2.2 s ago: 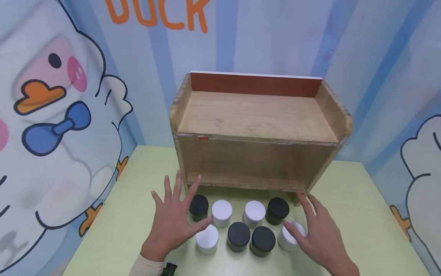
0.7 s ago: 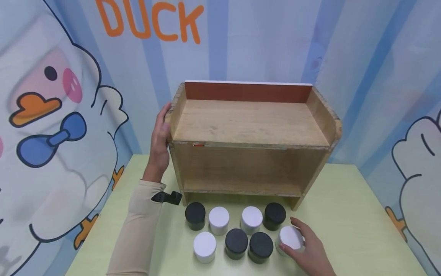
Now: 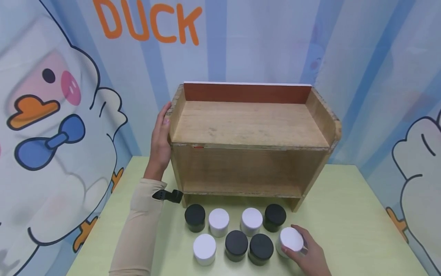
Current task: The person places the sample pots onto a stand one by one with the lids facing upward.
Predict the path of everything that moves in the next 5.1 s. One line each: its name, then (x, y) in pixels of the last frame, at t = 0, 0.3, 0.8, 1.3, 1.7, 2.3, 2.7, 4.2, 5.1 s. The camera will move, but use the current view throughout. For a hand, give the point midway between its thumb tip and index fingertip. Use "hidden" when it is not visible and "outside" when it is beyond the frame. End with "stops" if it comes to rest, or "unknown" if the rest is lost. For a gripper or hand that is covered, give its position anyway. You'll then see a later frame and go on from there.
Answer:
white sample pot: (290, 242) (290, 242) (291, 240) (293, 231) (294, 225) (289, 215) (275, 202) (246, 128) (213, 104)
right hand: (281, 229) (281, 229) (281, 226) (284, 218) (286, 214) (281, 205) (266, 192) (239, 121) (210, 99)

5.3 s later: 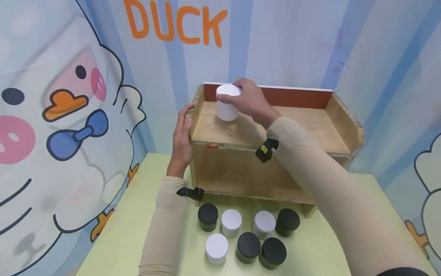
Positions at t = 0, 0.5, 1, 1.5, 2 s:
white sample pot: (228, 102) (216, 98) (215, 97) stops
right hand: (224, 98) (214, 93) (212, 92) (212, 92) (231, 83)

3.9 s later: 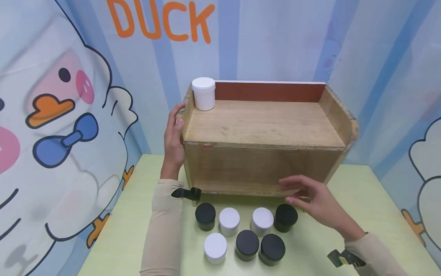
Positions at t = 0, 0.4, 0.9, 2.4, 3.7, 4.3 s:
black sample pot: (285, 218) (285, 218) (288, 218) (287, 221) (289, 216) (289, 210)
right hand: (279, 186) (280, 195) (283, 199) (279, 211) (281, 206) (280, 199)

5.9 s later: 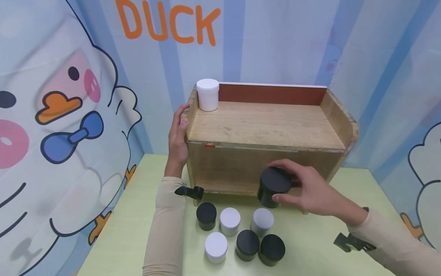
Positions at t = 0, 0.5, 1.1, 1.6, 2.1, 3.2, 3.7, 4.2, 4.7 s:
black sample pot: (274, 187) (265, 172) (253, 147) (243, 131) (234, 113) (207, 108) stops
right hand: (265, 179) (257, 165) (247, 141) (238, 125) (229, 107) (205, 103) (203, 103) (205, 100) (236, 114)

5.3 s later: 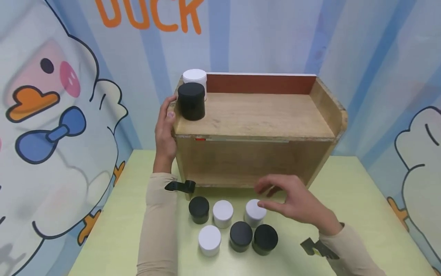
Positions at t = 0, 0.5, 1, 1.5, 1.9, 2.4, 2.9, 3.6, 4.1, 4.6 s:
black sample pot: (265, 239) (265, 239) (265, 240) (265, 240) (267, 239) (268, 232) (270, 221) (275, 199) (272, 195) (271, 190)
right hand: (253, 192) (263, 221) (258, 230) (259, 229) (261, 226) (261, 220) (264, 210) (268, 190) (267, 185) (266, 180)

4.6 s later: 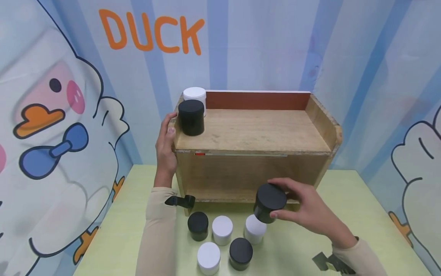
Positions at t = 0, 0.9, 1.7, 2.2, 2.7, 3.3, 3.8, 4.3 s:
black sample pot: (269, 202) (263, 182) (254, 152) (248, 136) (241, 123) (231, 112) (226, 107) (221, 106)
right hand: (265, 193) (258, 173) (249, 145) (244, 129) (237, 117) (229, 106) (224, 101) (220, 100)

